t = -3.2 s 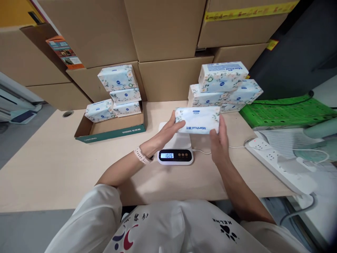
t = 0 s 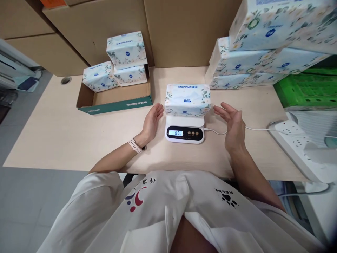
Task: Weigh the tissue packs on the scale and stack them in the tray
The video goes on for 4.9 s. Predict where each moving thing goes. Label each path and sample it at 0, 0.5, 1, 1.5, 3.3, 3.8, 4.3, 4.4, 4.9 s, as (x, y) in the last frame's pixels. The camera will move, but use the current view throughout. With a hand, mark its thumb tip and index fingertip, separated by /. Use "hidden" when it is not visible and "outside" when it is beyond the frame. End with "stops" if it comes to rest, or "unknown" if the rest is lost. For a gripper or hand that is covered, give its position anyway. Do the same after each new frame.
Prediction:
floral tissue pack: (187, 100) (187, 100) (187, 100) (187, 100) (223, 92) (271, 100) stops
right hand: (241, 109)/(219, 104) (239, 110)/(214, 106) (239, 109)/(213, 108) (235, 110)/(211, 110) (255, 98)/(229, 94) (278, 103)/(306, 90) (172, 110)/(166, 102) (147, 109)/(140, 105) (141, 54)/(145, 52)

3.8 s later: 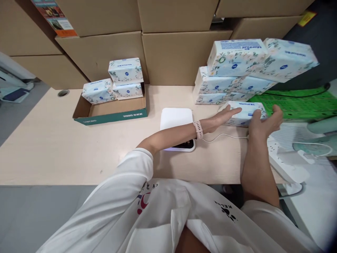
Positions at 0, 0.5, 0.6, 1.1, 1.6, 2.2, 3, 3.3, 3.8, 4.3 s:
floral tissue pack: (126, 71) (126, 71) (126, 72) (126, 72) (144, 78) (181, 116) stops
left hand: (236, 105)/(236, 103) (116, 65)/(115, 64) (113, 62)/(114, 65) (117, 70)/(118, 66) (119, 80)/(128, 75) (157, 115)/(162, 111) (145, 118)/(153, 117) stops
right hand: (252, 116)/(269, 106) (166, 121)/(160, 114) (143, 120)/(137, 116) (139, 75)/(142, 73) unknown

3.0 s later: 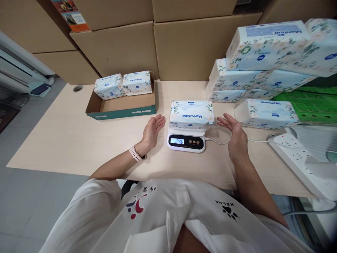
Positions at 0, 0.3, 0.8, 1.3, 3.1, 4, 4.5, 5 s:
floral tissue pack: (192, 115) (192, 115) (192, 115) (192, 115) (312, 90) (284, 93) stops
floral tissue pack: (137, 82) (137, 82) (137, 82) (137, 82) (137, 82) (137, 82) (134, 86) (127, 82)
left hand: (153, 115)/(162, 115) (153, 115)/(162, 115) (153, 116)/(162, 115) (153, 116)/(162, 115) (263, 98)/(252, 76) (163, 82)/(164, 79) (124, 80)/(127, 83) (131, 71)/(129, 69)
right hand: (238, 122)/(222, 114) (237, 121)/(221, 114) (238, 122)/(219, 115) (237, 121)/(217, 116) (260, 96)/(235, 84) (136, 81)/(146, 99) (138, 65)/(144, 80) (139, 75)/(140, 83)

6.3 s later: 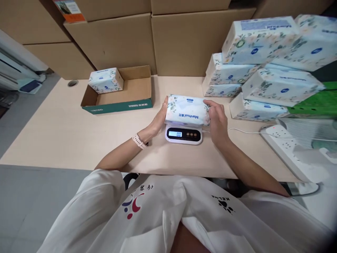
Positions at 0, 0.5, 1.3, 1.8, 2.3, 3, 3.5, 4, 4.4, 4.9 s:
floral tissue pack: (187, 111) (188, 111) (188, 111) (188, 111) (188, 111) (188, 111) (188, 111) (187, 112) (243, 88) outside
right hand: (210, 107)/(202, 102) (234, 105)/(223, 99) (211, 112)/(204, 120) (210, 112)/(204, 121) (210, 113)/(205, 123) (210, 114)/(207, 124) (214, 109)/(210, 119) (214, 108)/(205, 110) (275, 90)/(263, 81) outside

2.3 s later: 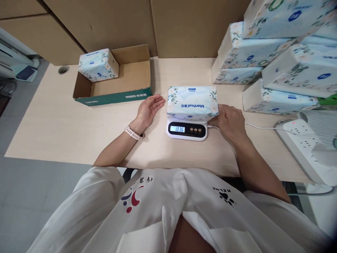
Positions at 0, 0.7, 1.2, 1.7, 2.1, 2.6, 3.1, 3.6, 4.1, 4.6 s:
floral tissue pack: (193, 103) (193, 103) (193, 103) (191, 104) (271, 77) outside outside stops
floral tissue pack: (98, 65) (98, 65) (98, 65) (98, 65) (98, 65) (98, 65) (98, 65) (109, 67) (135, 73) (158, 78)
green cardboard tray: (114, 79) (114, 79) (114, 79) (114, 79) (114, 79) (114, 79) (114, 79) (114, 79) (114, 79) (139, 80)
left hand: (155, 95)/(159, 97) (156, 96)/(159, 97) (157, 96)/(159, 97) (166, 98)/(158, 113) (243, 69)/(207, 87) (322, 64)/(326, 50) (119, 32)/(118, 31) (102, 61)/(93, 61) (119, 49)/(123, 60) (144, 54)/(149, 65)
right hand: (218, 105)/(211, 116) (218, 106)/(213, 117) (224, 101)/(217, 111) (224, 101)/(213, 102) (318, 77)/(297, 63) outside unknown

